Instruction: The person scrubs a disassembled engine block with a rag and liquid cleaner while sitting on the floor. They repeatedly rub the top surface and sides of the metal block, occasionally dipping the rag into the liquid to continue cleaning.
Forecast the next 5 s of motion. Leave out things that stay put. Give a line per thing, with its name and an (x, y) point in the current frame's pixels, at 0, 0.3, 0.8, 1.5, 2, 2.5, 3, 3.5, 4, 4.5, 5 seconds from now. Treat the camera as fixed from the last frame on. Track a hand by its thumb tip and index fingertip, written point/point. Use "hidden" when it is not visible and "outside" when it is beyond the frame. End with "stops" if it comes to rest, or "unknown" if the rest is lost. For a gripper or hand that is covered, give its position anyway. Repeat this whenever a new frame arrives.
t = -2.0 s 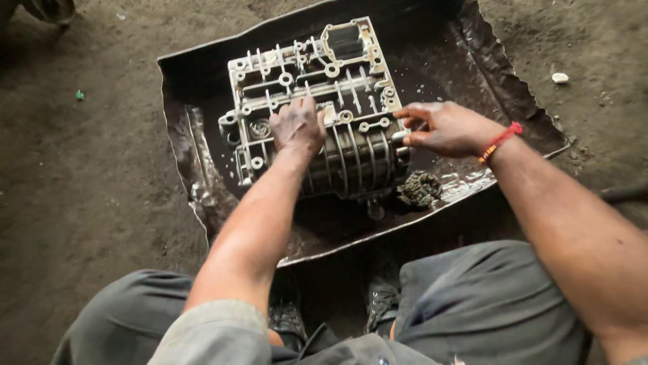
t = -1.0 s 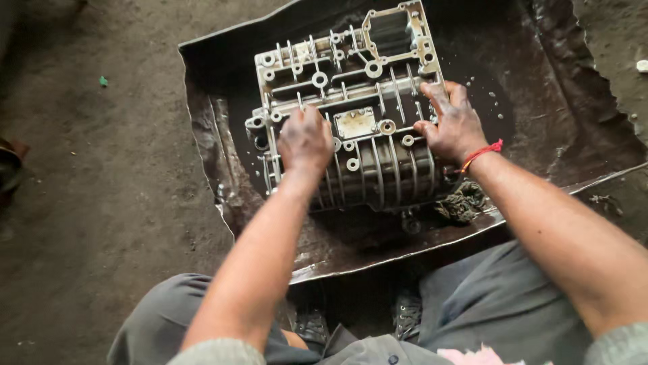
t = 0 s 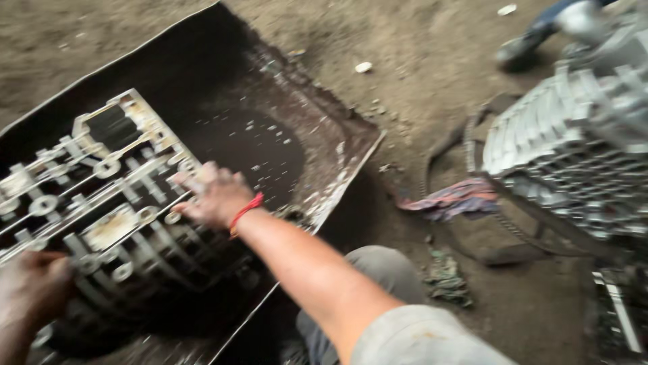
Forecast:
small dark scrubbing rag: hidden hidden hidden hidden (83, 301) (42, 297) hidden hidden hidden hidden hidden
left hand: (66, 263)/(72, 276) (73, 214)/(74, 213) (87, 232)/(82, 233) (88, 248)/(90, 247) (53, 300)/(64, 292) (23, 304)/(26, 305) (47, 278)/(43, 281) (50, 285)/(35, 282) (55, 287)/(38, 282) (60, 290)/(46, 283) (52, 290)/(33, 283)
right hand: (170, 210)/(171, 177) (181, 212)/(179, 180) (193, 204)/(192, 172) (197, 203)/(196, 171) (144, 241)/(141, 211) (24, 290)/(44, 277) (71, 223)/(84, 212) (74, 229)/(87, 223) (94, 237)/(106, 229) (77, 230)/(90, 223) (73, 244)/(83, 236)

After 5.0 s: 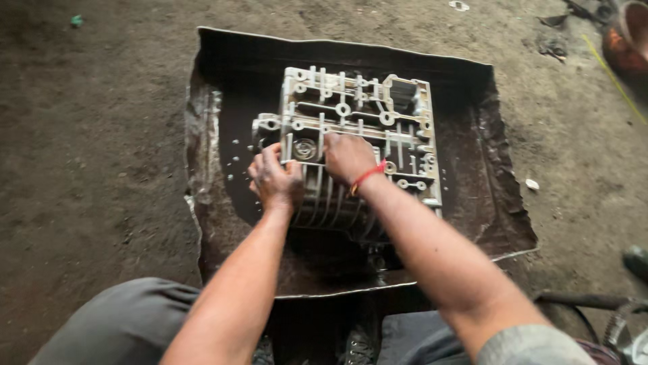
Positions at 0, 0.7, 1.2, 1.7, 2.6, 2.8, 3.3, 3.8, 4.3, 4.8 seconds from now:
small dark scrubbing rag: hidden hidden (309, 134) hidden hidden hidden (349, 132) hidden hidden hidden
right hand: (326, 146)/(328, 145) (311, 150)/(313, 147) (302, 143)/(312, 130) (311, 131)/(308, 122) (321, 145)/(317, 142) (314, 137)/(308, 132) (346, 126)/(355, 124) (330, 137)/(335, 129) (330, 146)/(330, 144) (334, 140)/(332, 137)

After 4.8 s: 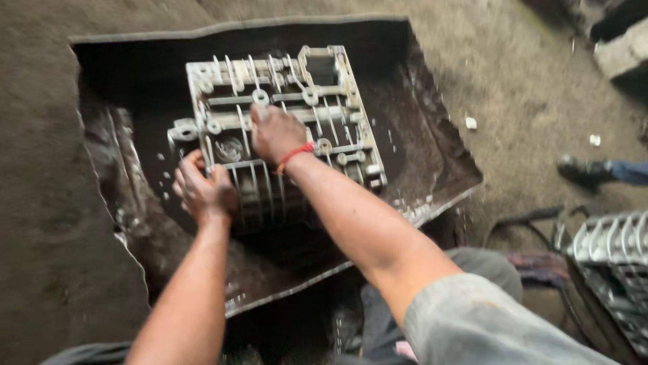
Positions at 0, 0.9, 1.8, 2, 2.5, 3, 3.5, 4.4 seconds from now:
right hand: (257, 130)/(255, 127) (248, 143)/(251, 139) (248, 149)/(244, 133) (249, 129)/(249, 124) (252, 150)/(253, 146) (258, 120)/(258, 125) (251, 150)/(251, 147) (252, 143)/(249, 128)

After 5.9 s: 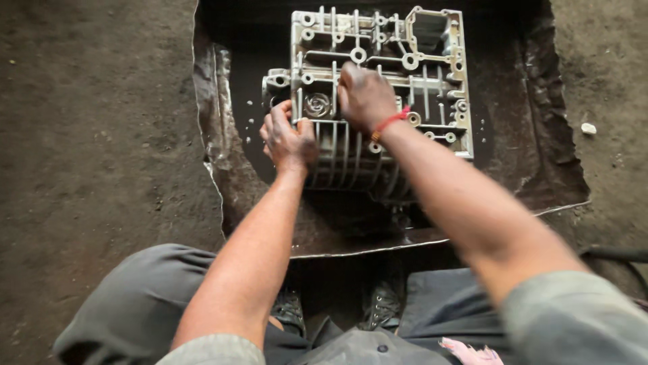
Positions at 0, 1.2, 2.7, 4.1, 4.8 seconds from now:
small dark scrubbing rag: hidden (436, 145) (427, 154) hidden hidden
left hand: (306, 121)/(292, 106) (346, 126)/(331, 93) (363, 157)/(333, 108) (352, 126)/(335, 118) (347, 128)/(331, 120)
right hand: (341, 87)/(346, 83) (424, 141)/(431, 134) (433, 154)/(430, 143) (441, 93)/(449, 86) (437, 99)/(447, 94)

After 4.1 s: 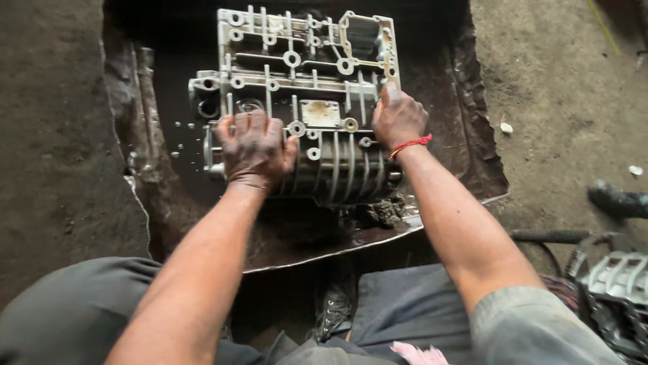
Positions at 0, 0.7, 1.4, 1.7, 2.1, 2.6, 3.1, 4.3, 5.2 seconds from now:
small dark scrubbing rag: hidden hidden (395, 95) (392, 85) (389, 89) (381, 64) hidden (320, 75) (312, 73)
right hand: (378, 100)/(385, 94) (376, 106)/(384, 101) (393, 90)/(401, 85) (395, 88)/(396, 81) (390, 92)/(393, 83) (375, 68)/(381, 62) (371, 76)/(377, 71) (321, 69)/(320, 71) (314, 64)/(314, 68)

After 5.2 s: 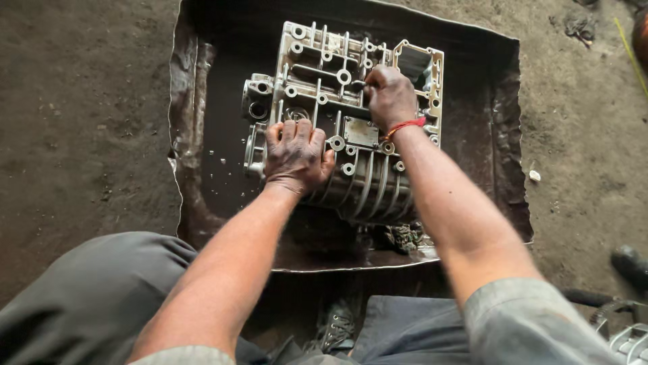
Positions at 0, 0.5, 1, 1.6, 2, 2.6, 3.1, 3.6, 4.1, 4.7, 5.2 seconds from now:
small dark scrubbing rag: (367, 91) (352, 79) (344, 85) (317, 71) hidden hidden hidden (290, 53) (380, 50) (367, 75) (347, 68)
right hand: (370, 83)/(369, 87) (354, 81)/(355, 72) (357, 78)/(349, 78) (317, 67)/(319, 63) (330, 80)/(332, 80) (301, 57)/(307, 52) (284, 51)/(288, 51) (296, 48)/(295, 50) (380, 45)/(385, 42) (370, 76)/(368, 74) (347, 65)/(350, 66)

